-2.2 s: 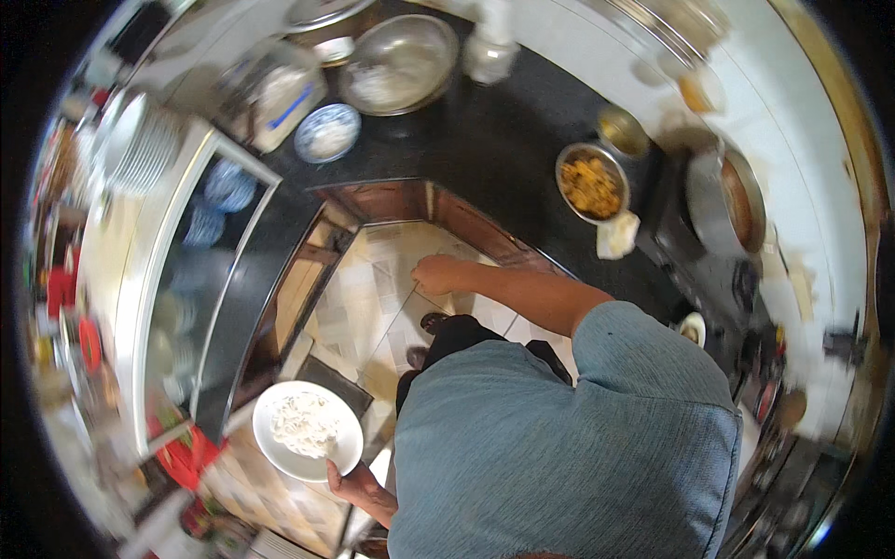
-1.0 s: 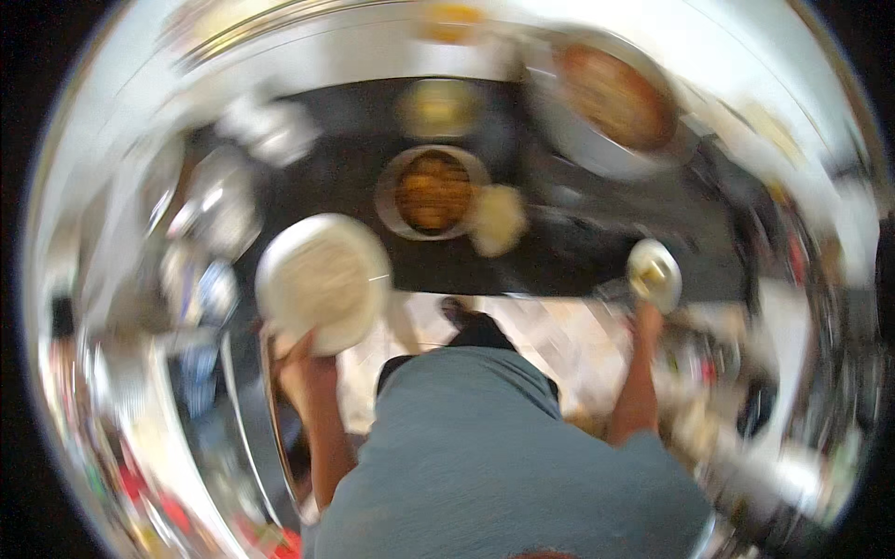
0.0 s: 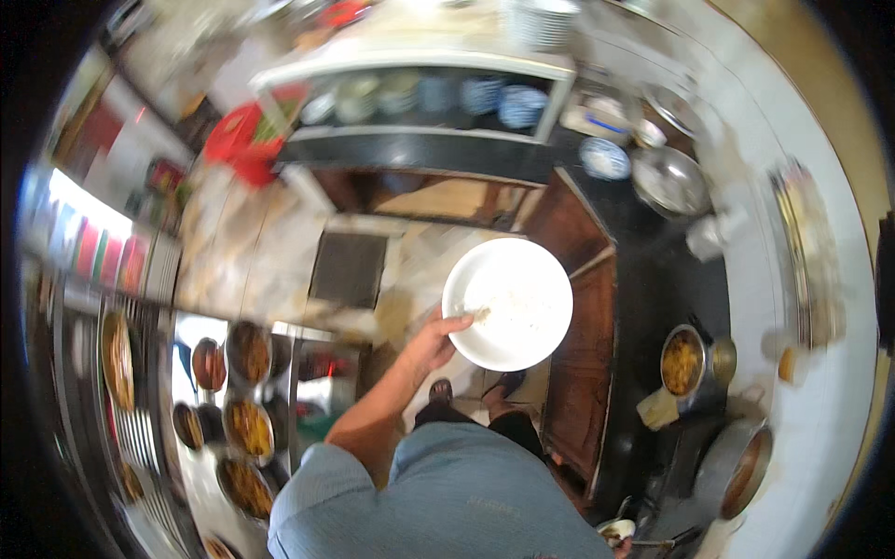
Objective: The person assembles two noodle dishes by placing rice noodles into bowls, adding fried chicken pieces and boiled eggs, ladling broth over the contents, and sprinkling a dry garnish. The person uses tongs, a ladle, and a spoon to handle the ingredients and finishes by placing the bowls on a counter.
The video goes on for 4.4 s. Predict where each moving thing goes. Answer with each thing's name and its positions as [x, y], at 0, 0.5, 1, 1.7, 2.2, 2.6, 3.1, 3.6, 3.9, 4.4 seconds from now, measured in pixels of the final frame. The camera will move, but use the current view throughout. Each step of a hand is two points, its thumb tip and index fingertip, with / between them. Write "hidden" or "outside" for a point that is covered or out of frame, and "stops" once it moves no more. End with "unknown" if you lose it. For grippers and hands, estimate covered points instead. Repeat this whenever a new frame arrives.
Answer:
white bowl of noodles: [508, 303] [288, 481] outside [179, 540] [173, 538] [199, 550] [191, 506] [205, 519] [203, 526] [204, 532]
metal tongs: [666, 541] [512, 307] [152, 491] [116, 482] [125, 484] [153, 477] [150, 487] [177, 517] [134, 487] [106, 478]
long chicken piece: hidden hidden hidden hidden hidden [149, 493] [153, 505] [184, 540] [199, 526] [201, 532]
left hand: [472, 321]/[481, 297] [288, 529]/[282, 489] outside outside/[190, 551] outside/[182, 548] outside [200, 532]/[198, 515] [212, 550]/[210, 528] outside/[210, 536] outside/[210, 539]
right hand: [622, 482]/[625, 478] [504, 354]/[500, 322] [171, 502]/[159, 468] [127, 493]/[117, 464] [135, 491]/[123, 465] [166, 485]/[154, 460] [162, 498]/[151, 470] [181, 524]/[179, 500] [143, 499]/[134, 469] [109, 477]/[113, 465]

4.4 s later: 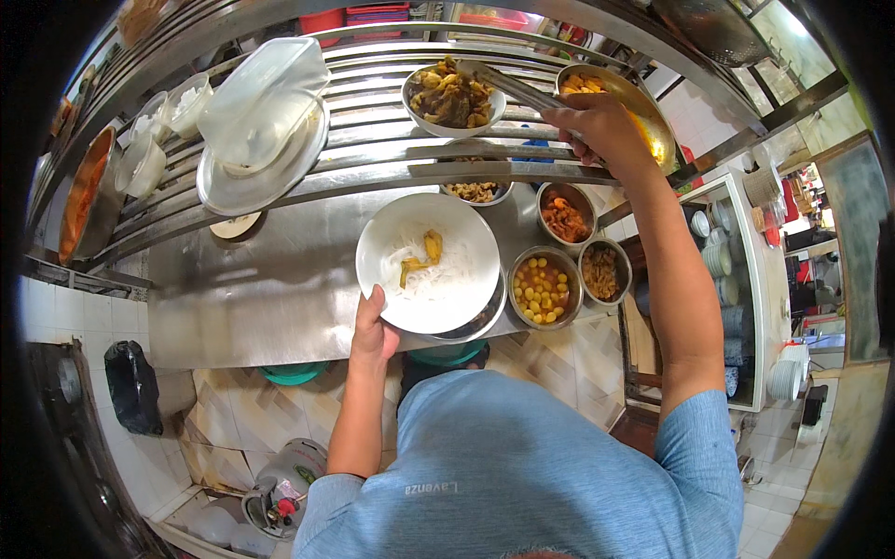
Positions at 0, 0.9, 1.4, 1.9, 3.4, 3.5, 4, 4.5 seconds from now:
white bowl of noodles: [428, 263] [435, 245] [431, 260] [437, 265] [453, 313] [448, 322] [434, 334] [448, 311]
metal tongs: [517, 89] [539, 155] [529, 212] [546, 161] [563, 115] [551, 109] [572, 108] [529, 348]
long chicken piece: [424, 256] [424, 228] [424, 241] [427, 245] [437, 276] [435, 281] [436, 290] [453, 302]
small chicken piece: hidden hidden [451, 180] [459, 260] [469, 292] [467, 296] [467, 309] [473, 331]
wide chicken piece: hidden hidden hidden hidden [439, 318] [437, 323] [435, 334] [438, 340]
left hand: [373, 286]/[391, 258] [376, 261]/[388, 239] [377, 273]/[390, 249] [387, 280]/[393, 252] [392, 314]/[399, 281] [391, 321]/[397, 286] [378, 329]/[395, 296] [392, 320]/[414, 298]
right hand: [549, 113]/[553, 125] [579, 202]/[589, 162] [577, 269]/[583, 224] [580, 212]/[591, 177] [596, 150]/[596, 151] [582, 140]/[586, 138] [587, 144]/[601, 111] [553, 381]/[561, 347]

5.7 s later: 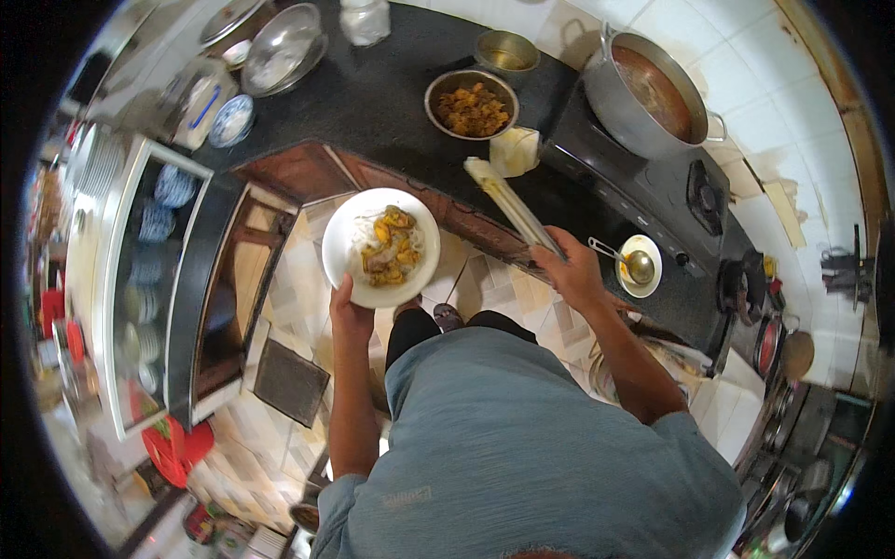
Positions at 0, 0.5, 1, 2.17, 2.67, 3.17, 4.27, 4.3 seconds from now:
white bowl of noodles: [380, 247] [392, 216] [410, 192] stops
blue patterned bowl of noodles: [231, 122] [231, 122] [231, 122] [405, 236] [376, 225] [390, 217] [380, 502] [387, 523]
metal tongs: [515, 208] [542, 292] [512, 223] [462, 259] [504, 234] [517, 239] [403, 495] [406, 510]
brown chicken piece: [399, 218] [411, 199] [425, 213] hidden hidden hidden hidden hidden
yellow fried chicken chunk: hidden hidden hidden [413, 212] [373, 210] [390, 205] [365, 496] [372, 513]
brown fried chicken chunk: hidden hidden hidden hidden hidden [487, 200] [394, 497] [400, 513]
left hand: [346, 278]/[350, 261] [362, 232]/[363, 222] [270, 219]/[284, 213] [362, 274]/[368, 238] [340, 266]/[343, 224] [358, 257]/[360, 219] [407, 508]/[369, 496] [412, 524]/[376, 515]
right hand: [531, 257]/[539, 239] [546, 338]/[560, 324] [526, 252]/[545, 235] [473, 297]/[494, 261] [511, 265]/[531, 250] [530, 267]/[528, 263] [426, 486]/[402, 481] [427, 503]/[406, 498]

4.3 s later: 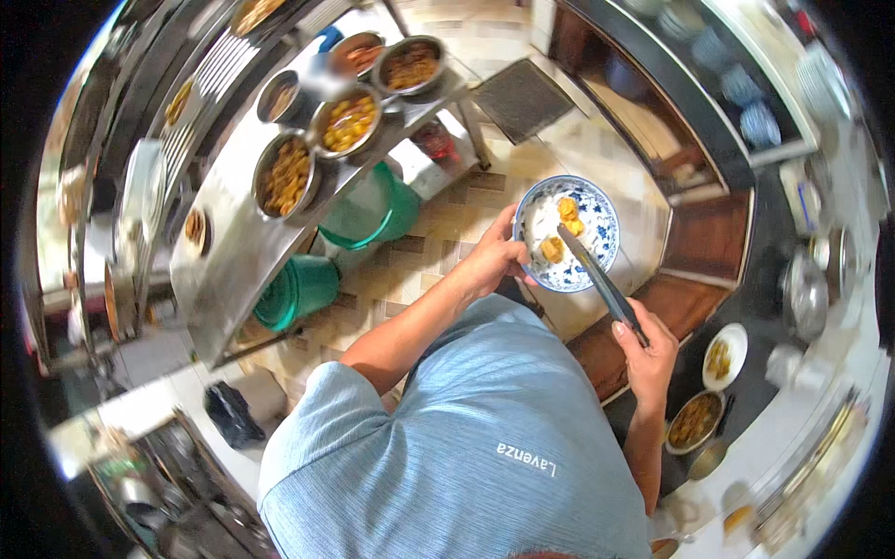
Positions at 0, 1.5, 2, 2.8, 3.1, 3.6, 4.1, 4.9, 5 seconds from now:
blue patterned bowl of noodles: [566, 233] [204, 190] [231, 153] [232, 161] [228, 165] [230, 159] [258, 140] [595, 191] [648, 228]
metal tongs: [601, 282] [369, 122] [369, 108] [370, 105] [378, 111] [382, 116] [362, 125] [628, 262] [691, 327]
yellow fried chicken chunk: [571, 215] [253, 183] [277, 146] [279, 155] [276, 161] [277, 153] [304, 131] [587, 169] [637, 201]
brown fried chicken chunk: [551, 249] [260, 204] [284, 166] [284, 177] [282, 182] [283, 174] [307, 156] [561, 192] [608, 219]
small boiled egg: hidden hidden hidden [271, 173] [270, 177] [270, 170] [295, 148] [562, 167] [612, 194]
small boiled egg: hidden hidden hidden [289, 167] [287, 172] [287, 163] [314, 146] [577, 194] [623, 225]
left hand: [536, 259]/[541, 207] [246, 229]/[246, 204] [267, 183]/[271, 164] [268, 196]/[273, 174] [266, 201]/[270, 180] [268, 192]/[273, 173] [288, 174]/[298, 147] [530, 184]/[558, 159] [577, 205]/[605, 184]
right hand: [626, 327]/[637, 303] [365, 133]/[373, 115] [356, 124]/[372, 109] [367, 112]/[378, 98] [371, 118]/[381, 103] [379, 125]/[388, 109] [341, 146]/[364, 123] [614, 306]/[638, 300] [661, 357]/[675, 364]

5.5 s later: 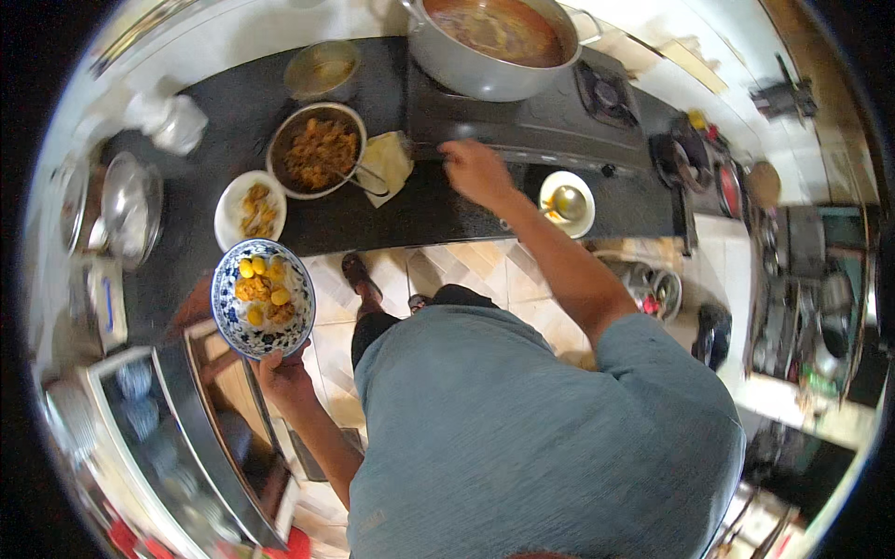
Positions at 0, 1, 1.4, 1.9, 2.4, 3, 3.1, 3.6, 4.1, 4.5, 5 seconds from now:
blue patterned bowl of noodles: [263, 299] [386, 10] [378, 10] [375, 2] outside outside outside outside outside outside outside
metal ladle: [557, 205] [634, 133] [547, 6] [547, 40] [542, 48] [539, 29] [544, 16] outside outside [463, 30] outside
yellow fried chicken chunk: [253, 288] [377, 27] [367, 34] [355, 25] [367, 3] outside outside hidden hidden hidden hidden
brown fried chicken chunk: [280, 313] [372, 60] [364, 68] [356, 62] [363, 40] [368, 23] [368, 21] hidden hidden hidden hidden
small boiled egg: [255, 316] [348, 42] [339, 51] [331, 43] [338, 21] [344, 6] [345, 3] hidden hidden hidden hidden
small boiled egg: [280, 296] [388, 50] [381, 58] [371, 48] [381, 27] [384, 14] [386, 11] [367, 13] [348, 15] [328, 17] [358, 4]
left hand: [279, 356]/[256, 326] [330, 71]/[348, 50] [327, 78]/[335, 55] [320, 69]/[327, 48] [325, 44]/[335, 21] [333, 22]/[340, 10] [335, 17]/[341, 6] [357, 12]/[373, 2] [298, 39]/[308, 17] [279, 41]/[289, 21] [309, 13]/[322, 2]
right hand: [453, 168]/[447, 151] [737, 160]/[710, 160] [547, 17]/[547, 10] [586, 19]/[575, 31] [549, 39]/[548, 43] [637, 32]/[620, 37] [652, 23]/[633, 27] outside outside/[593, 1] [510, 17]/[501, 28] outside

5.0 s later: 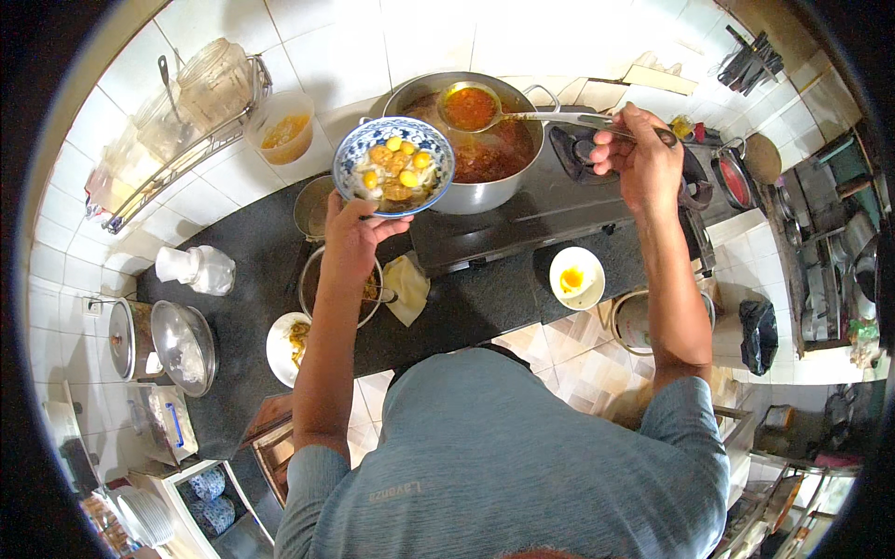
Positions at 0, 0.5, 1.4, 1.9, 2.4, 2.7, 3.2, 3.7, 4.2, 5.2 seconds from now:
white bowl of noodles: [289, 348] [289, 348] [289, 348] [289, 348] [302, 348] [297, 358] [300, 266] [430, 155] [427, 172] [377, 193]
blue patterned bowl of noodles: [393, 166] [409, 190] [219, 374] [232, 375] [239, 369] stops
metal ladle: [520, 116] [472, 136] [501, 120] [492, 135] [480, 162] [484, 163] [507, 145] [527, 112] [509, 125] [524, 153]
small boiled egg: [408, 179] [428, 201] hidden hidden hidden hidden hidden hidden hidden hidden
left hand: [371, 199]/[370, 175] [386, 227]/[379, 191] [253, 394]/[237, 383] [260, 393]/[250, 384] [304, 381]/[307, 370] [300, 385]/[301, 374] [270, 312]/[279, 289] [389, 159]/[411, 154] [383, 183]/[397, 167] [328, 210]/[351, 191]
right hand: [631, 108]/[614, 121] [596, 169]/[577, 172] [596, 126]/[582, 133] [540, 136]/[540, 133] [508, 146]/[508, 152] [550, 143]/[541, 154] [598, 130]/[584, 138] [641, 103]/[626, 109] [618, 168]/[601, 164] [598, 144]/[585, 154]

